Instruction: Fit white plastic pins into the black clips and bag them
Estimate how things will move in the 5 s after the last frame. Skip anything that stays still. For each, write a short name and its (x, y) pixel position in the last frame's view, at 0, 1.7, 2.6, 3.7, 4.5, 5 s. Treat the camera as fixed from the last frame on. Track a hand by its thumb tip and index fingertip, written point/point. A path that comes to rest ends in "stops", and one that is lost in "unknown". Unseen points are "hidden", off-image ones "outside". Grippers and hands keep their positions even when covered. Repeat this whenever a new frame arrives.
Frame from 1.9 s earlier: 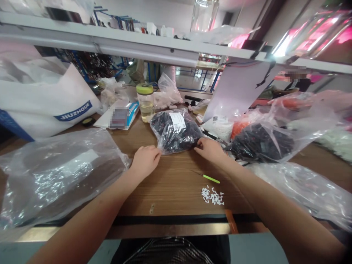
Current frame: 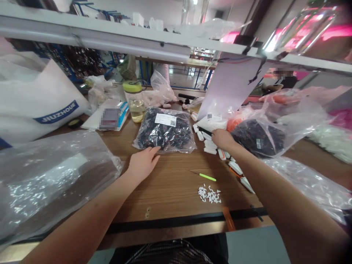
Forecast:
left hand: (157, 156)/(159, 150) (158, 154)/(156, 159) (158, 154)/(157, 159) (159, 152)/(160, 156) stops
right hand: (209, 137)/(212, 135) (182, 154)/(180, 154) (225, 143)/(224, 145) (188, 150)/(187, 149) (191, 152)/(189, 153) (207, 138)/(208, 137)

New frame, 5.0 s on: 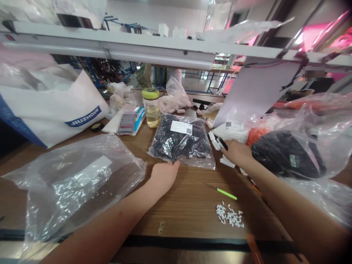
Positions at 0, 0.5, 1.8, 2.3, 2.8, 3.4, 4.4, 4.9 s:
slim black cutter: (223, 144) (224, 140) hidden hidden hidden (228, 135) (221, 141) (221, 141)
left hand: (175, 167)/(176, 165) (175, 166)/(176, 167) (162, 157)/(162, 164) (159, 162)/(160, 166) (160, 163)/(161, 168) (179, 166)/(179, 162) (191, 154)/(190, 154) (187, 153)/(189, 149)
right hand: (224, 148)/(225, 146) (228, 145)/(227, 146) (177, 153)/(179, 156) (172, 162)/(171, 162) (192, 166)/(189, 167) (235, 140)/(234, 134) (235, 166)/(233, 166) (230, 200)/(229, 206)

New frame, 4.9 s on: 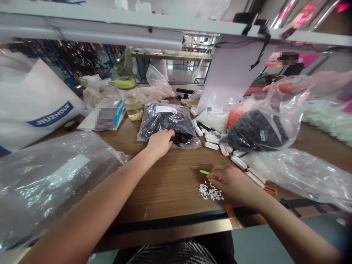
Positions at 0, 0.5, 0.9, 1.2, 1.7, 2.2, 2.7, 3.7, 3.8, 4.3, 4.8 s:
black plastic clip: hidden (172, 175) (173, 176) (177, 186) (179, 188) (179, 188) (179, 189) (177, 190) stops
left hand: (171, 141)/(173, 137) (171, 175)/(175, 169) (174, 179)/(176, 173) (178, 188)/(179, 183) (177, 189)/(181, 187) (176, 192)/(177, 188) (175, 191)/(176, 190) stops
right hand: (211, 178)/(210, 184) (209, 180)/(210, 187) (208, 179)/(207, 181) (210, 176)/(209, 182) (208, 177)/(206, 181) (208, 177)/(209, 181) (209, 175)/(209, 183) (185, 189)/(186, 194) (185, 188)/(186, 193) (184, 189)/(186, 196) (185, 194)/(185, 197)

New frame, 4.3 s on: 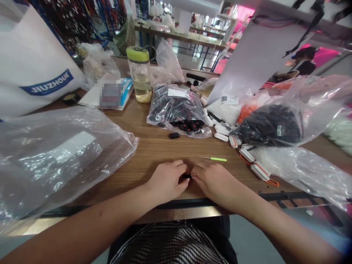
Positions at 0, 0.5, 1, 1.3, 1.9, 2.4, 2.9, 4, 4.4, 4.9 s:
left hand: (186, 179)/(186, 178) (185, 179)/(186, 178) (185, 180)/(185, 179) (186, 180)/(185, 179) (185, 179)/(185, 178) (185, 179)/(185, 178) (186, 180)/(186, 179) (185, 180)/(186, 180) (184, 183)/(185, 182) (177, 141)/(179, 140)
right hand: (195, 175)/(196, 182) (196, 180)/(195, 183) (223, 169)/(221, 173) (224, 169)/(223, 173) (226, 167)/(221, 170) (227, 167)/(225, 171) (198, 176)/(198, 179) (219, 169)/(214, 168) (233, 177)/(231, 179) (233, 176)/(233, 179)

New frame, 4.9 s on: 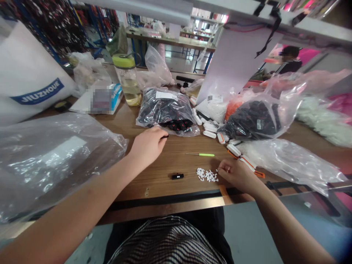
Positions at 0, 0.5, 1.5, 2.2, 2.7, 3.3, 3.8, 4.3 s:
black plastic clip: (165, 136) (166, 146) (175, 156) (174, 160) (175, 160) (174, 161) (174, 161) (177, 163)
left hand: (165, 141)/(167, 139) (165, 148)/(168, 142) (172, 157)/(176, 154) (175, 162)/(178, 160) (175, 162)/(178, 160) (176, 163)/(178, 160) (175, 162)/(178, 159) (173, 165)/(177, 163)
right hand: (221, 171)/(221, 174) (222, 170)/(218, 170) (207, 165)/(206, 170) (181, 157)/(182, 163) (181, 156)/(182, 160) (180, 159)/(181, 163) (182, 160)/(179, 162) (214, 160)/(214, 164)

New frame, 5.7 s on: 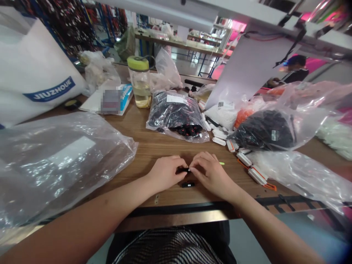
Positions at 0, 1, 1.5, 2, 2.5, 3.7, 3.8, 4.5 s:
black plastic clip: hidden hidden (189, 132) (184, 154) (181, 156) (181, 160) stops
left hand: (184, 173)/(186, 171) (183, 173)/(185, 171) (179, 165)/(186, 161) (179, 160)/(181, 153) (175, 160)/(183, 155) (179, 163)/(182, 160) stops
right hand: (192, 168)/(193, 171) (193, 160)/(189, 161) (190, 135)/(190, 132) (185, 158)/(181, 156) (181, 159)/(187, 157) unknown

